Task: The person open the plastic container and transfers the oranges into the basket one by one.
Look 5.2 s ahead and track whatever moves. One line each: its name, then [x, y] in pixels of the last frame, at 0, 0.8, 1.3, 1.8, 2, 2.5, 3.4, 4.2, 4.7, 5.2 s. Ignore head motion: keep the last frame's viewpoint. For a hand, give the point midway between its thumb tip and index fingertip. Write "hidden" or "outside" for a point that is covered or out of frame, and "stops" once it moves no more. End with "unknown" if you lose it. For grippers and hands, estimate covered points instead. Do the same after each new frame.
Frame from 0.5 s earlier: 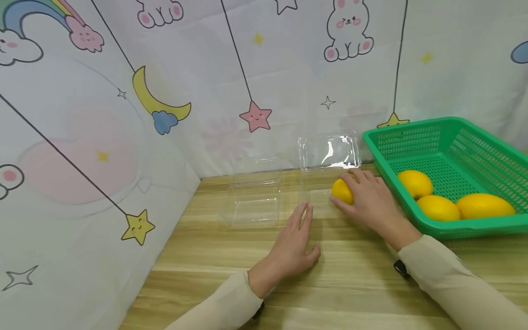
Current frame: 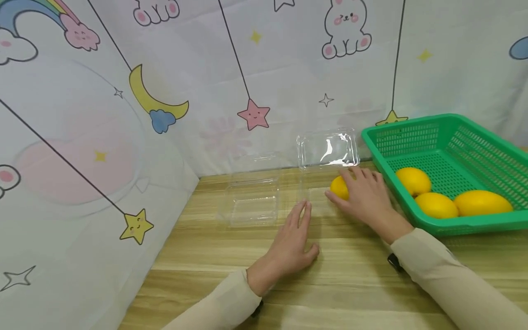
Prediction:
orange: [342, 188] [342, 187] [340, 187] [340, 185] [339, 180] [342, 182] [367, 188] [432, 166] [445, 162] [447, 157]
right hand: [327, 179] [327, 184] [327, 184] [325, 182] [324, 177] [326, 180] [355, 182] [422, 157] [435, 152] [438, 149]

